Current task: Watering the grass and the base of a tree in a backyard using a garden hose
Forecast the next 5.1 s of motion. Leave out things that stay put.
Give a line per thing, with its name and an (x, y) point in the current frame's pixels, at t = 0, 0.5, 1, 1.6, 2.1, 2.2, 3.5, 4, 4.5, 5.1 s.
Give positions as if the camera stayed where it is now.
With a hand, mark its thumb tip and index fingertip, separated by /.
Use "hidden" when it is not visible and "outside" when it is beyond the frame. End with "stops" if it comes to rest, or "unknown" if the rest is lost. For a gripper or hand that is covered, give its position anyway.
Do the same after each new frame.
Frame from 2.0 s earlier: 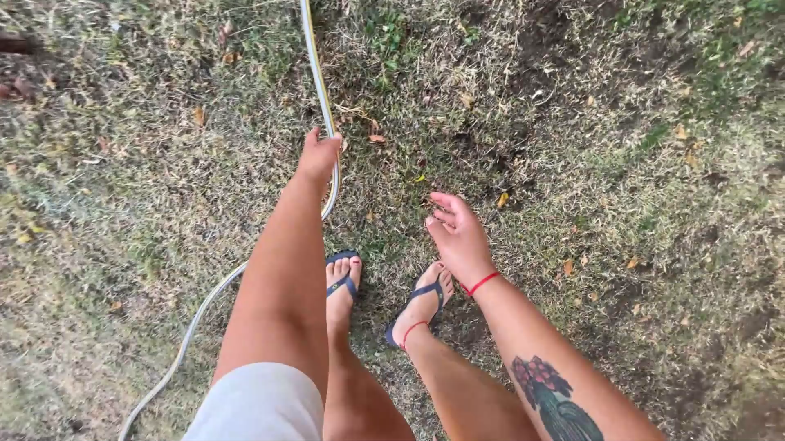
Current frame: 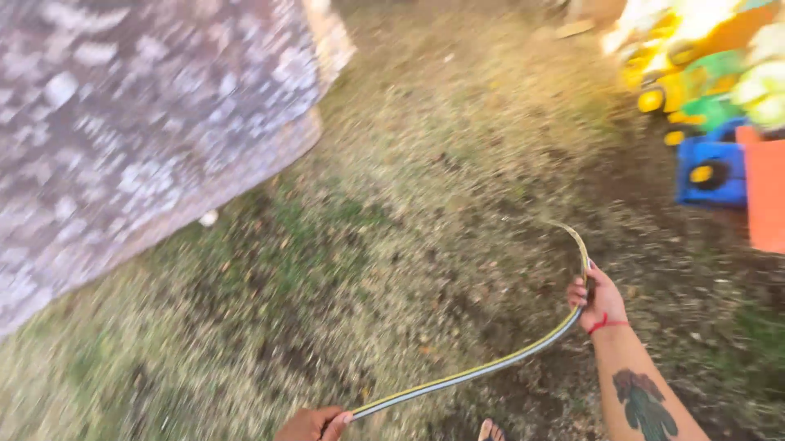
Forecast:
yellow and grey striped garden hose: (491, 366) (553, 294) (454, 182) (416, 119) (378, 75) (368, 62) outside outside outside outside
right hand: (582, 269)/(589, 265) (672, 249)/(694, 240) (502, 110)/(506, 86) (404, 57)/(395, 40) (372, 17)/(363, 2) (366, 2)/outside outside outside outside outside

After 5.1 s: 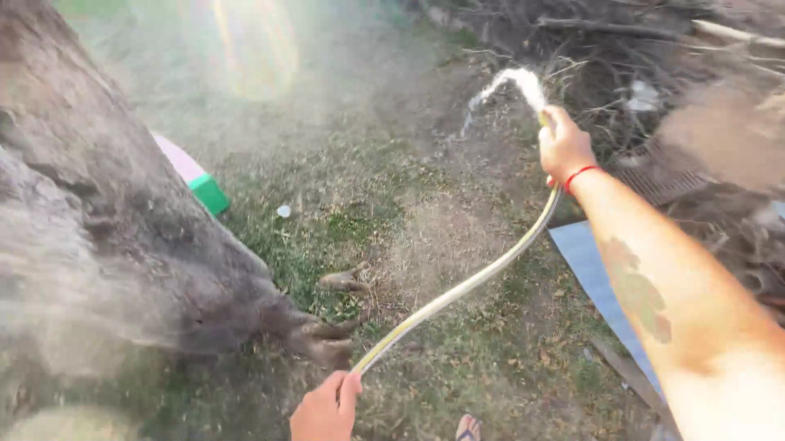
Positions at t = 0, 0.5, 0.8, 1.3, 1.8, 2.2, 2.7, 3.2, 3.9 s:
yellow and grey striped garden hose: (464, 289) (423, 238) (373, 248) (360, 285) (393, 250) (412, 252) (418, 274) (380, 276) (375, 233)
left hand: (353, 381)/(357, 407) (357, 351)/(369, 363) (315, 344)/(329, 356) (372, 374)/(381, 378) (423, 292)/(420, 290) (523, 286)/(514, 299) (577, 222)/(574, 232) (560, 195)/(564, 206) (546, 302)/(546, 319)
right hand: (547, 138)/(538, 118) (423, 111)/(411, 107) (345, 146)/(336, 153) (232, 225)/(221, 248) (277, 322)/(271, 359) (462, 354)/(454, 381) (475, 360)/(466, 390) (420, 358)/(408, 386) (513, 235)/(531, 254)

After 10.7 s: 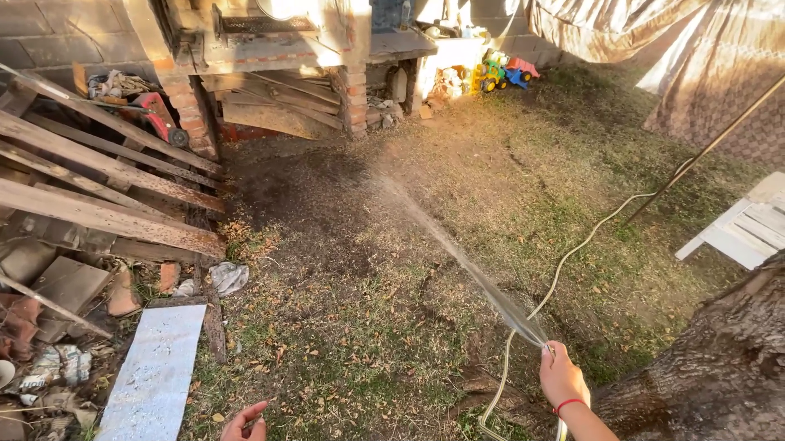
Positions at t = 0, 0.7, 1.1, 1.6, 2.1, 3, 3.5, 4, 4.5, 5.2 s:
yellow and grey striped garden hose: (509, 343) (504, 352) (501, 363) (500, 371) (513, 320) (509, 364) (541, 376) (581, 403) outside outside
left hand: (262, 422)/(264, 403) (263, 424)/(268, 404) outside/(249, 426) outside/(241, 440) outside outside/(254, 425) outside outside outside outside
right hand: (551, 351)/(545, 350) (537, 354)/(533, 352) (523, 356)/(522, 356) (507, 360)/(506, 362) (496, 354)/(493, 355) (579, 432)/(577, 430) outside outside outside outside

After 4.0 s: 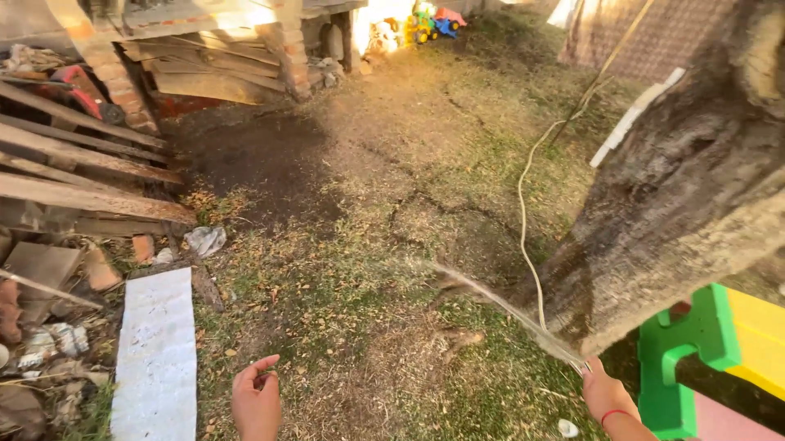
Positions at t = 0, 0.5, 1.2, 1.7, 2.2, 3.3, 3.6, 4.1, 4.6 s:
yellow and grey striped garden hose: (525, 250) (543, 283) (529, 312) (526, 306) (502, 296) (516, 279) (517, 280) (517, 278) (507, 259)
left hand: (270, 374)/(277, 359) (314, 379)/(318, 362) (343, 353)/(351, 340) (339, 354)/(345, 339) (313, 351)/(319, 335) (306, 347)/(311, 332) (306, 350)/(311, 334) (292, 363)/(299, 347) (278, 367)/(283, 350)
right hand: (588, 367)/(587, 363) (625, 405)/(623, 400) outside/(600, 438) (600, 420)/(596, 415) (559, 412)/(562, 412) (557, 373)/(553, 373) (552, 369)/(547, 369) (546, 357)/(543, 353) (542, 340)/(540, 335)

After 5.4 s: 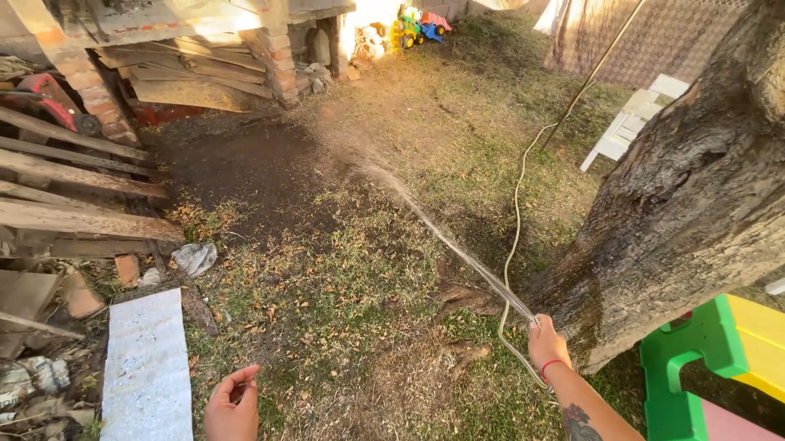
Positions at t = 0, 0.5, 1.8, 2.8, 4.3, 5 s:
yellow and grey striped garden hose: (508, 262) (517, 238) (521, 202) (508, 192) (507, 200) (504, 211)
left hand: (253, 385)/(257, 368) (278, 337)/(281, 327) (288, 281)/(290, 273) (292, 252)/(294, 242) (285, 261)/(287, 251) (281, 268)/(282, 258)
right hand: (537, 322)/(536, 317) (523, 300)/(518, 301) (513, 243)/(509, 245) (512, 233)/(511, 234) (502, 251)/(500, 254) (499, 263)/(496, 267)

